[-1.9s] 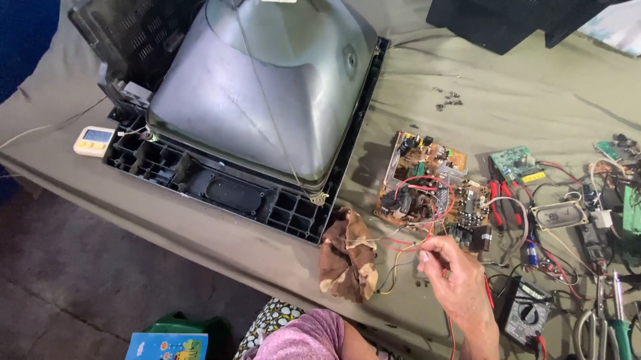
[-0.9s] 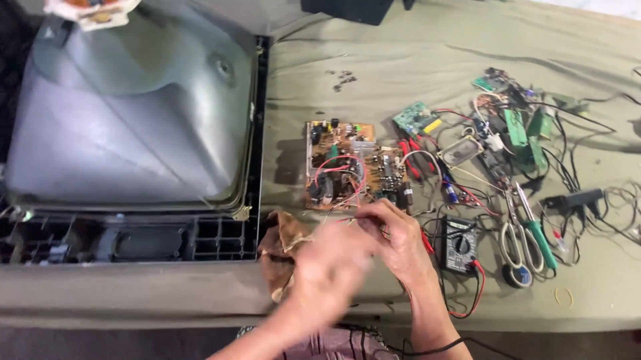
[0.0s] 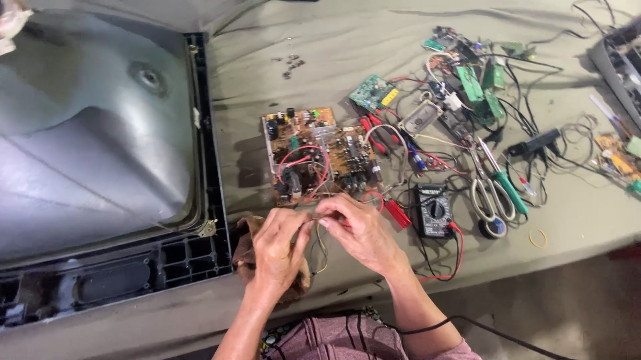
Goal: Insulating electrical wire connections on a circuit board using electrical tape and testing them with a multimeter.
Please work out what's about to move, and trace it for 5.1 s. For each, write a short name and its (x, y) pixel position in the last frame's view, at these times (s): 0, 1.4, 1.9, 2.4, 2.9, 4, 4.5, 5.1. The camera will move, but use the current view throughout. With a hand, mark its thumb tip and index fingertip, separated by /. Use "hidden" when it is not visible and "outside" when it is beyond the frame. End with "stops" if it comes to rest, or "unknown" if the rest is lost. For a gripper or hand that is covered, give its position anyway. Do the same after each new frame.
thin red and yellow circuit board wires: (317, 217) (310, 222) (310, 227) (311, 226) (309, 228) (313, 257) (312, 266) (310, 267)
left hand: (311, 221)/(313, 218) (304, 225)/(309, 233) (305, 231)/(306, 240) (301, 235)/(311, 231) (303, 232)/(309, 234) (302, 257)/(304, 257) (293, 262)/(297, 259) (282, 267)/(291, 264)
right hand: (321, 219)/(316, 213) (320, 220)/(316, 225) (321, 223)/(321, 228) (322, 227)/(320, 223) (323, 227)/(321, 228) (485, 230)/(490, 224) (429, 236)/(424, 228) (316, 232)/(312, 234)

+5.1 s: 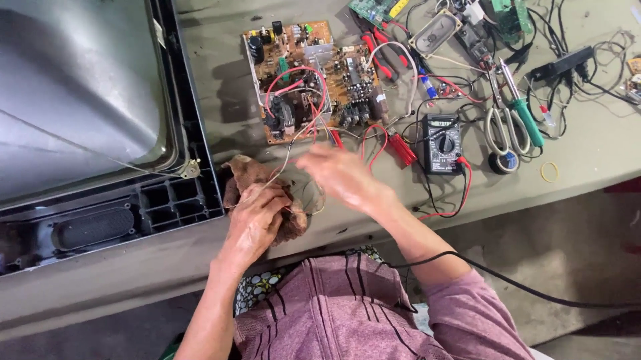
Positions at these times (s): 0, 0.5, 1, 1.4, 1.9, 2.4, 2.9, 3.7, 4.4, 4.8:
roll of black electrical tape: (504, 161) (504, 161) (504, 161) (504, 161) (505, 161) (502, 165) (366, 183) (316, 187) (310, 215) (309, 219)
thin red and yellow circuit board wires: (309, 207) (319, 201) (311, 166) stops
left hand: (279, 209)/(288, 205) (265, 199)/(281, 198) (270, 199)/(284, 189) (294, 231)/(299, 221) (345, 244)/(351, 242) (347, 231)/(355, 225) (349, 196)/(351, 162) (310, 182)/(313, 158) (310, 200)/(315, 189) (310, 204)/(313, 193)
right hand: (314, 170)/(310, 172) (472, 166)/(480, 157) (433, 207)/(435, 201) (510, 169)/(519, 164) (505, 175)/(509, 166) (508, 177)/(506, 169) (390, 182)/(374, 176) (341, 174)/(325, 164) (336, 179)/(325, 186) (323, 189)/(325, 197)

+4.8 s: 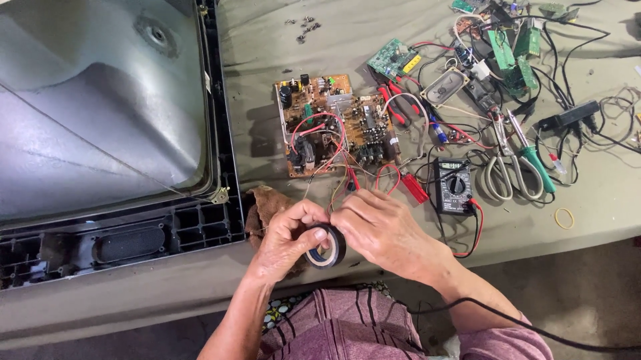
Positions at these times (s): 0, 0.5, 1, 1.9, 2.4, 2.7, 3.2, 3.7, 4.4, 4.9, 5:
roll of black electrical tape: (324, 245) (319, 245) (320, 244) (316, 248) (312, 248) (314, 249) (307, 254) (311, 257) (328, 250) (328, 239) (331, 242)
left hand: (326, 233)/(329, 223) (323, 232)/(325, 227) (323, 231)/(324, 225) (317, 235)/(321, 227) (313, 234)/(320, 226) (316, 234)/(322, 227) (309, 231)/(319, 231) (326, 260)/(326, 250) (331, 238)/(341, 235) (328, 235)/(330, 217) (330, 237)/(323, 214)
right hand: (339, 219)/(340, 225) (333, 219)/(337, 227) (333, 222)/(335, 226) (331, 223)/(338, 228) (331, 225)/(328, 229) (324, 225)/(333, 230) (323, 224)/(330, 231) (335, 238)/(333, 246) (341, 206)/(329, 202) (351, 231)/(346, 221) (345, 241)/(342, 229)

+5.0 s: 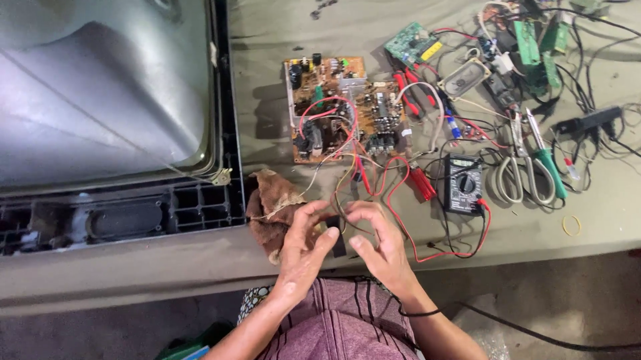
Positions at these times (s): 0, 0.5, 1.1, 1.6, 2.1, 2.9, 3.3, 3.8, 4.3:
roll of black electrical tape: (337, 237) (349, 232) (412, 226) (429, 229) (387, 235) (377, 213) (373, 215) (372, 215) (370, 220)
thin red and yellow circuit board wires: (340, 207) (340, 207) (340, 207) (357, 192) (369, 191) (372, 203) (369, 203) stops
left hand: (335, 231)/(329, 205) (334, 234)/(329, 207) (338, 237)/(335, 226) (374, 234)/(374, 225) (361, 193)/(363, 197) (360, 209)/(364, 208) (358, 209)/(358, 206) (354, 208)/(356, 198) (352, 209)/(358, 196)
right hand: (352, 237)/(348, 223) (354, 243)/(358, 238) (421, 227)/(415, 235) (438, 234)/(427, 240) (393, 233)/(383, 239) (383, 213)/(379, 196) (379, 216)/(374, 201) (377, 217)/(371, 202) (375, 218)/(367, 206)

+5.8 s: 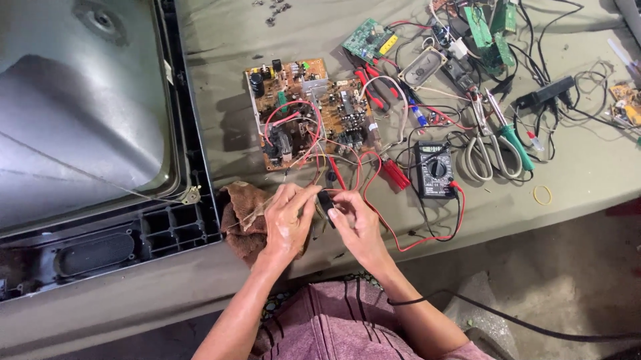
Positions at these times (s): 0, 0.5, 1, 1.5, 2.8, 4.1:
right hand: (331, 211)/(331, 201) (330, 210)/(331, 201) (336, 220)/(338, 210) (327, 196)/(322, 188) (326, 218)/(324, 215) (325, 194)/(323, 191)

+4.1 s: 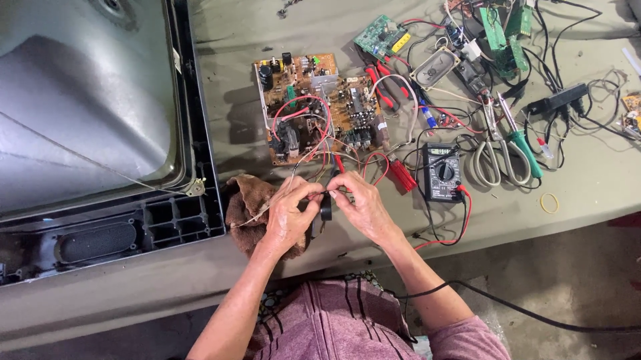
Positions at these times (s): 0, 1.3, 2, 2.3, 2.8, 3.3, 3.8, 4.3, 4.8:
right hand: (332, 192)/(330, 188) (331, 189)/(329, 189) (333, 193)/(330, 179) (333, 191)/(327, 184) (328, 194)/(326, 190) (329, 192)/(329, 191) (328, 189)/(331, 189) (347, 199)/(344, 194) (333, 210)/(334, 209)

